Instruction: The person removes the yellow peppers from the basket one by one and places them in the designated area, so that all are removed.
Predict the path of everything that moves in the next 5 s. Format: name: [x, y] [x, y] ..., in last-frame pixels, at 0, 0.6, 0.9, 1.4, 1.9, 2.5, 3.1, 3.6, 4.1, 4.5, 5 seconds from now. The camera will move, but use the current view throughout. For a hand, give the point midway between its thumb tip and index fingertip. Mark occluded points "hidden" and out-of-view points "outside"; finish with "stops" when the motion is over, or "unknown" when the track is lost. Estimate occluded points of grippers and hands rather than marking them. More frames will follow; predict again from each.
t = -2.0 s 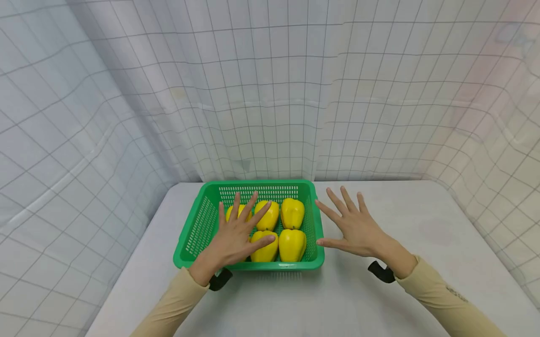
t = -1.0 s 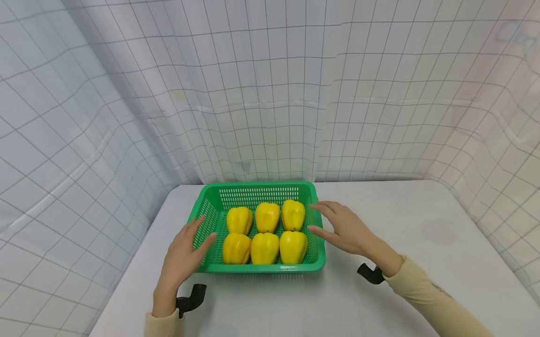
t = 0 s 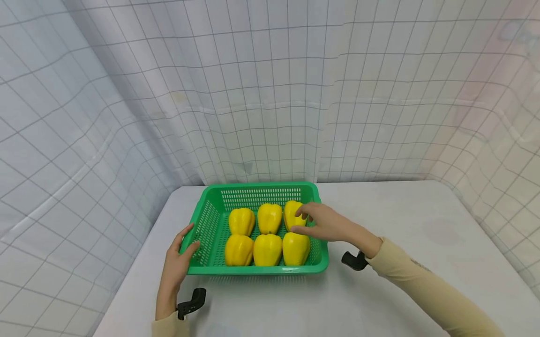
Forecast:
yellow bell pepper: [296, 249] [296, 249] [296, 249] [296, 249] [296, 249] [296, 248] [295, 246] [295, 238] [294, 235] [292, 232] [294, 225]
right hand: [285, 224] [280, 231] [281, 236] [280, 238] [278, 239] [276, 238] [276, 241] [277, 236] [275, 230] [276, 227] [280, 220]

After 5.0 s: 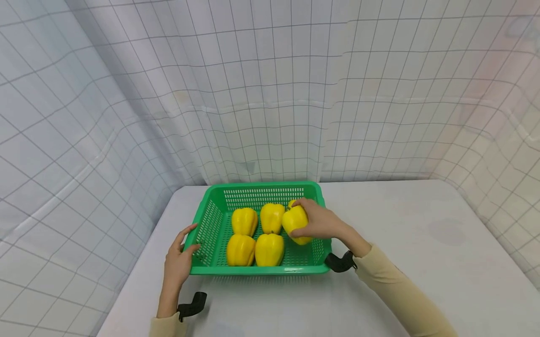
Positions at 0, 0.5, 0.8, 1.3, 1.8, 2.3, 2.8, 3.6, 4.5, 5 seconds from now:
yellow bell pepper: [298, 226] [302, 214] [311, 206] [325, 199] [339, 194] [345, 197] [343, 202] [340, 207] [341, 210] [340, 212]
right hand: [283, 220] [292, 207] [301, 198] [317, 191] [330, 188] [336, 191] [335, 196] [332, 200] [332, 203] [332, 205]

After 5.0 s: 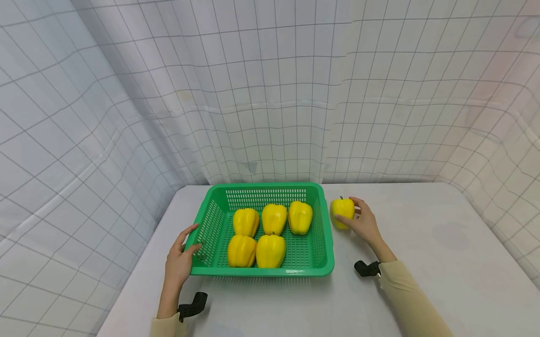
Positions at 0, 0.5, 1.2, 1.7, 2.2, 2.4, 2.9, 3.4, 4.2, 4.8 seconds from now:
right hand: [334, 207] [335, 206] [335, 205] [336, 205] [337, 204] [339, 203] [343, 194] [332, 191] [300, 200] [287, 207]

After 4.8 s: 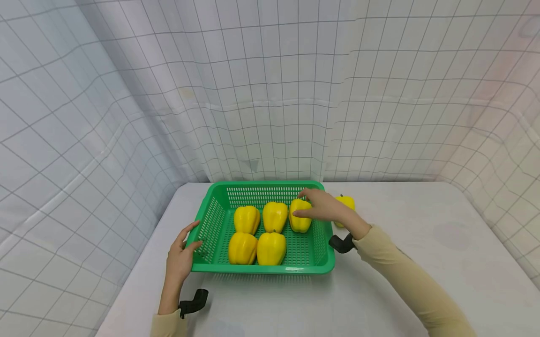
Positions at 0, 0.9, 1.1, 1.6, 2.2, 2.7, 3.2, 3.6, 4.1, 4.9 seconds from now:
yellow bell pepper: [301, 215] [301, 215] [301, 216] [299, 217] [297, 218] [295, 220] [295, 216] [295, 212] [296, 207] [309, 198]
right hand: [287, 205] [286, 206] [286, 205] [284, 211] [279, 213] [277, 212] [278, 210] [279, 206] [282, 201] [298, 191]

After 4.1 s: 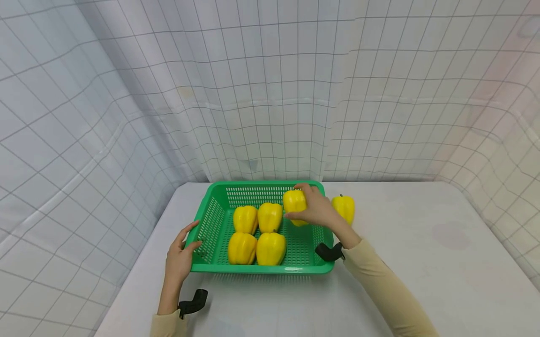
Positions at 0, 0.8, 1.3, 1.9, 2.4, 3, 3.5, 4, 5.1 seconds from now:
yellow bell pepper: [296, 207] [309, 198] [325, 192] [351, 190] [368, 193] [372, 199] [371, 205] [369, 208] hidden
right hand: [282, 201] [298, 191] [314, 187] [340, 186] [359, 187] [363, 193] [363, 199] [361, 201] unknown

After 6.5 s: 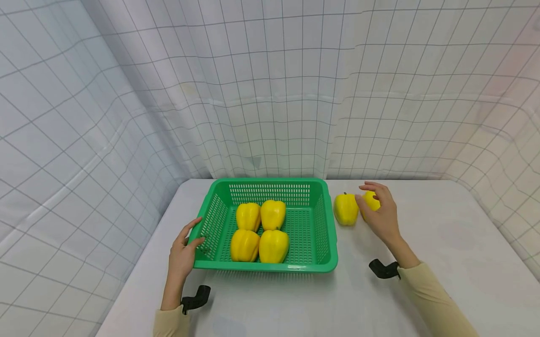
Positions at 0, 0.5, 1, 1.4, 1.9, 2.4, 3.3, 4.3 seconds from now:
right hand: [350, 193] [319, 194] [289, 205] [273, 216] [265, 229] [260, 236] stops

